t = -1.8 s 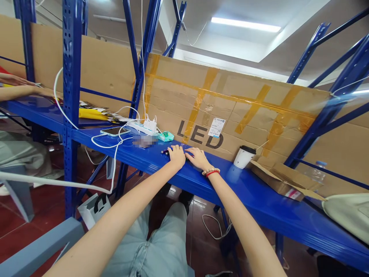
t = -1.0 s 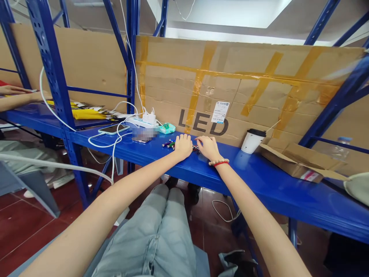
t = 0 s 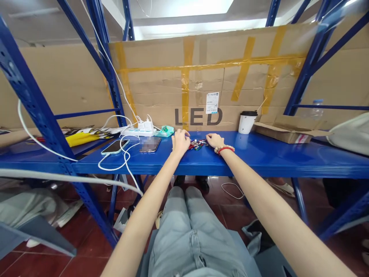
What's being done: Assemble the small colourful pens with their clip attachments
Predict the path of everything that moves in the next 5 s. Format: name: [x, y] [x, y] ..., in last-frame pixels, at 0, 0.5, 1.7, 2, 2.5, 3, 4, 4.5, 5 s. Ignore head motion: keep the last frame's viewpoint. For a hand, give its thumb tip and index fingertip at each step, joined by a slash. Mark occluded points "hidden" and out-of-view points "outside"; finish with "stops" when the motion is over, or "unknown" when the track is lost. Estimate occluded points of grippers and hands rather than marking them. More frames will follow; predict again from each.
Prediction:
bunch of small colourful pens: [195, 144] [178, 144] [193, 144] [173, 145] stops
left hand: [186, 135]/[189, 135] [196, 141]/[196, 141] [191, 142]/[192, 141] [188, 136]/[188, 130] [193, 138]/[194, 138] [197, 137]/[196, 137] [193, 136]/[191, 134] [197, 139]/[194, 140] [195, 141]/[191, 143]
right hand: [207, 135]/[205, 137] [197, 137]/[197, 143] [198, 143]/[197, 143] [202, 142]/[198, 141] [193, 145]/[192, 145] [192, 144]/[193, 145] [193, 144]/[193, 144] [194, 143]/[195, 145] [194, 139]/[195, 141]

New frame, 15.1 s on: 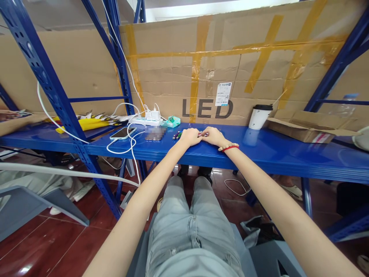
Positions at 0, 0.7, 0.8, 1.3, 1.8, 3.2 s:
bunch of small colourful pens: [178, 136] [178, 136] [183, 137] [191, 135] [184, 136] [176, 135]
small red pen: [202, 135] [201, 133] [194, 138] [191, 139] hidden hidden
left hand: [201, 136]/[198, 138] [197, 132]/[194, 134] [193, 127]/[191, 130] [186, 123]/[183, 129] [196, 133]/[192, 137] [197, 135]/[193, 136]

